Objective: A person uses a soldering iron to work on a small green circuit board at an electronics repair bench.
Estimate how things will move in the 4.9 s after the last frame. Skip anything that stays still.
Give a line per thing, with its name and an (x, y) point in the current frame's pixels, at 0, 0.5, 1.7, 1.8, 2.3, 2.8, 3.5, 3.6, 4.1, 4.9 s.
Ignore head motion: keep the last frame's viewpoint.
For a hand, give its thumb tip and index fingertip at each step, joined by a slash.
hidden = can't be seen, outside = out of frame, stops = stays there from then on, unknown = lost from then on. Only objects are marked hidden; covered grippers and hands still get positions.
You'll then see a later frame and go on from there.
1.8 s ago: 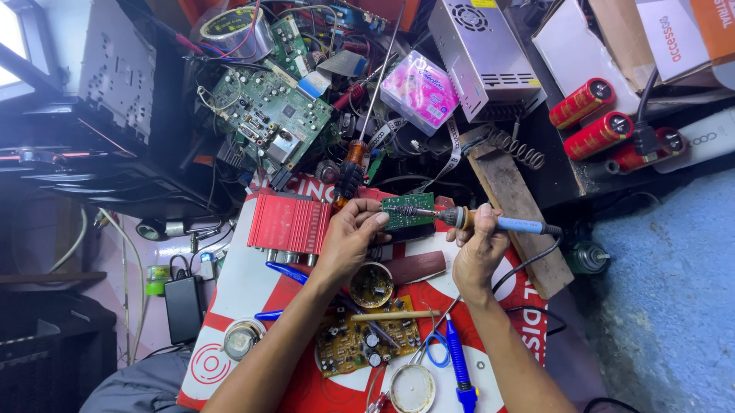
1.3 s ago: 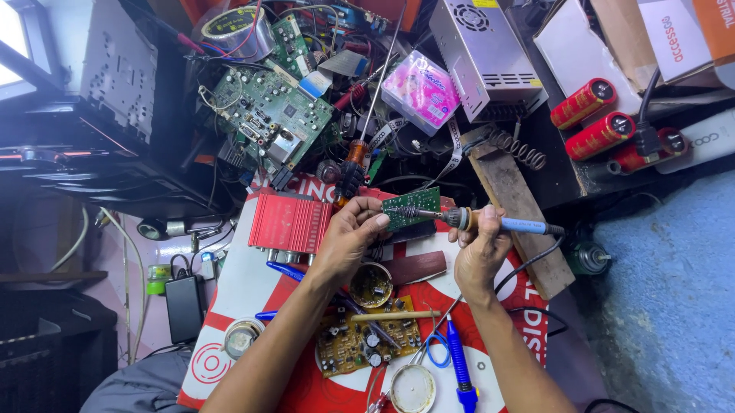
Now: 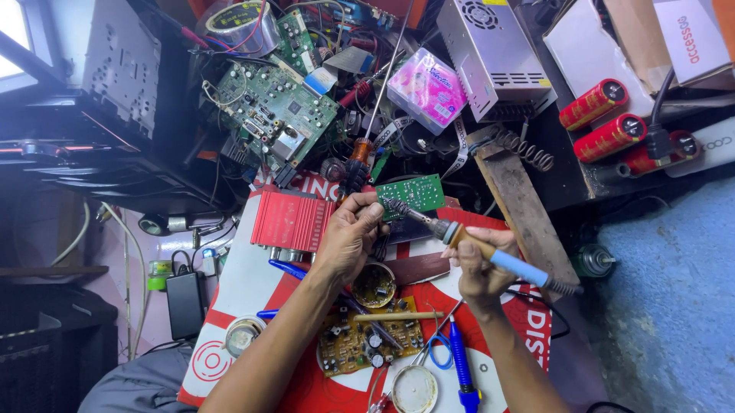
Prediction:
soldering iron with blue and tan handle: (474, 245) (470, 247) (481, 220) (481, 220) (483, 220) (479, 219) stops
right hand: (467, 242)/(468, 231) (460, 243)/(463, 234) (479, 221)/(480, 212) (479, 220)/(480, 211) (482, 219)/(482, 211) (476, 221)/(478, 213) (476, 220)/(477, 211) (475, 218)/(476, 209) (480, 217)/(478, 209) (475, 220)/(477, 212)

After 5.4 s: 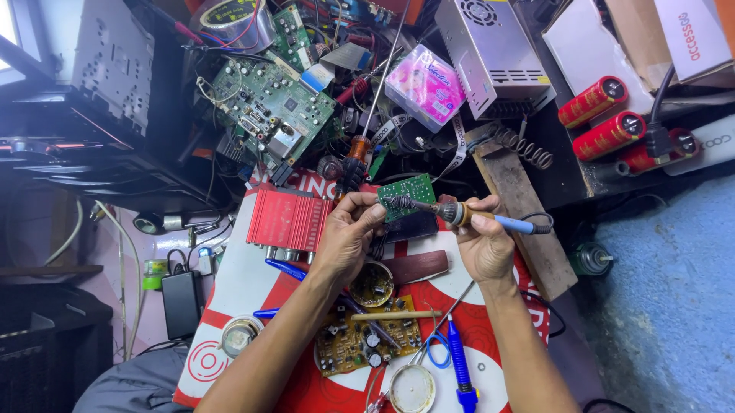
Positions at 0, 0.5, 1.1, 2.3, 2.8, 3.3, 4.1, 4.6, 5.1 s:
soldering iron with blue and tan handle: (473, 216) (479, 213) (483, 212) (484, 211) (486, 212) (490, 222) (489, 229) (491, 221) (484, 233)
right hand: (475, 218)/(478, 209) (478, 206)/(474, 205) (487, 200)/(477, 205) (494, 194)/(473, 205) (497, 198)/(474, 206) (505, 211)/(483, 214) (500, 219)/(485, 219) (502, 207)/(484, 215) (489, 223)/(480, 225)

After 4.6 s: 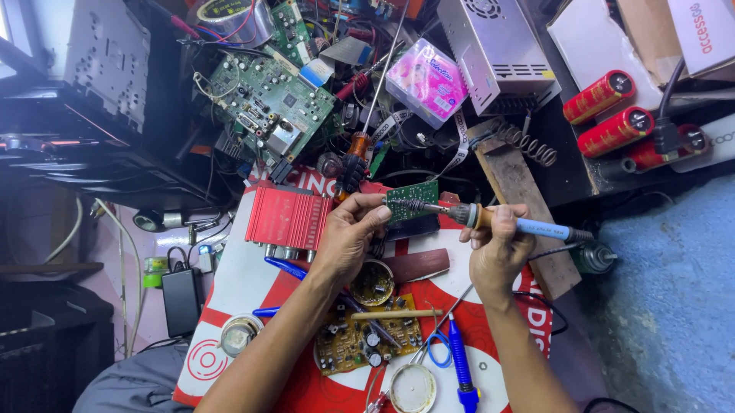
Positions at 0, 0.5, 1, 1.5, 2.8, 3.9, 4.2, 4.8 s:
soldering iron with blue and tan handle: (493, 219) (486, 232) (540, 219) (495, 218) (486, 216) (494, 217) stops
left hand: (390, 208)/(386, 198) (391, 209)/(388, 199) (390, 207)/(389, 199) (390, 211)/(388, 197) (384, 214)/(388, 215) (360, 230)/(358, 226) (361, 228)/(359, 226) (363, 227)/(367, 222)
right hand: (505, 206)/(486, 213) (491, 222)/(481, 223) (555, 211)/(534, 211) (508, 220)/(494, 205) (497, 217)/(485, 199) (513, 208)/(482, 203) stops

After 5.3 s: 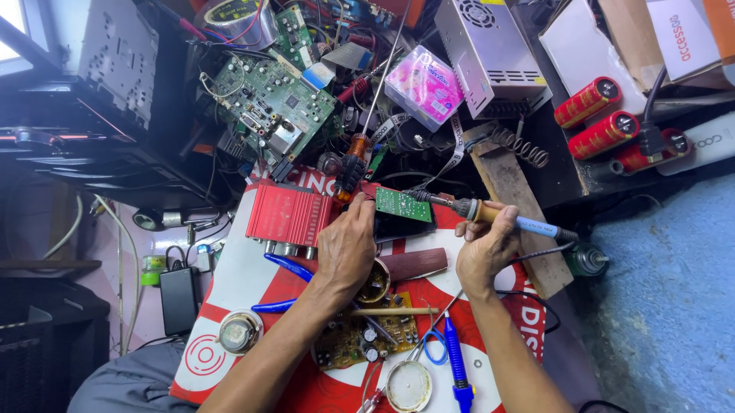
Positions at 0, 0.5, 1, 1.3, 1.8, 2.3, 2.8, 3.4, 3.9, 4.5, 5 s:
small green circuit board: (403, 205) (403, 205) (403, 205) (403, 205) (403, 205) (403, 205) (403, 205) (403, 205) (407, 211) (415, 216) (415, 221)
soldering iron with blue and tan handle: (491, 216) (479, 221) (455, 231) (453, 231) (460, 229) (454, 233) (452, 232) (444, 229) (445, 223) (444, 222) (446, 230)
left hand: (364, 223)/(370, 211) (364, 224)/(367, 207) (370, 217)/(368, 199) (375, 206)/(374, 197) (383, 221)/(406, 219) (396, 220)/(411, 213) (398, 225)/(408, 226) (386, 212)/(387, 212) (383, 211)/(390, 207) (387, 212)/(396, 207) (389, 212)/(384, 212)
right hand: (513, 207)/(484, 203) (478, 222)/(479, 200) (441, 244)/(452, 215) (436, 242)/(444, 220) (421, 237)/(442, 234) (424, 230)/(440, 234) (422, 230)/(439, 237) (410, 231)/(430, 231) (408, 231)/(432, 228) (405, 231)/(432, 225) (402, 237)/(433, 234)

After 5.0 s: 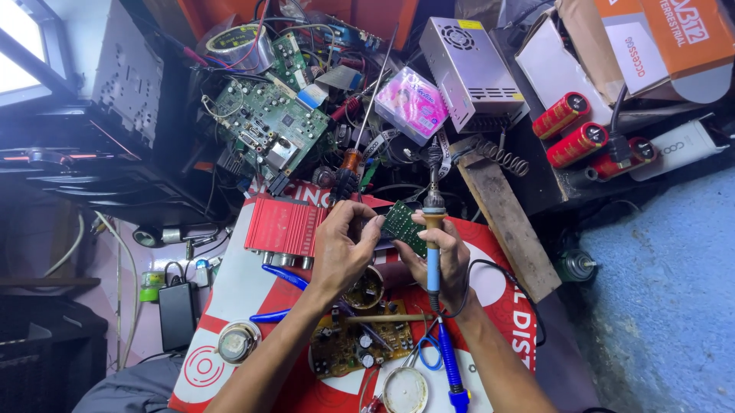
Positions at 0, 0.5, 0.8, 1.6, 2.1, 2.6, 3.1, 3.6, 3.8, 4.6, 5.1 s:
soldering iron with blue and tan handle: (434, 234) (440, 237) (435, 237) (429, 236) (428, 235) (422, 231) (423, 231) (423, 231) (421, 230) (481, 229) (472, 230)
left hand: (380, 218)/(375, 218) (382, 217)/(378, 215) (376, 214)/(374, 213) (381, 216)/(382, 210) (371, 212)/(371, 211) (362, 210)/(368, 208) (370, 214)/(366, 215) stops
right hand: (393, 242)/(422, 238) (395, 241)/(426, 240) (393, 241)/(424, 237) (389, 241)/(418, 238) (388, 242)/(417, 236) (387, 243)/(413, 233) (387, 242)/(412, 232) (386, 242)/(413, 233) (385, 242)/(412, 231) (493, 226)/(478, 217) (487, 223)/(466, 221)

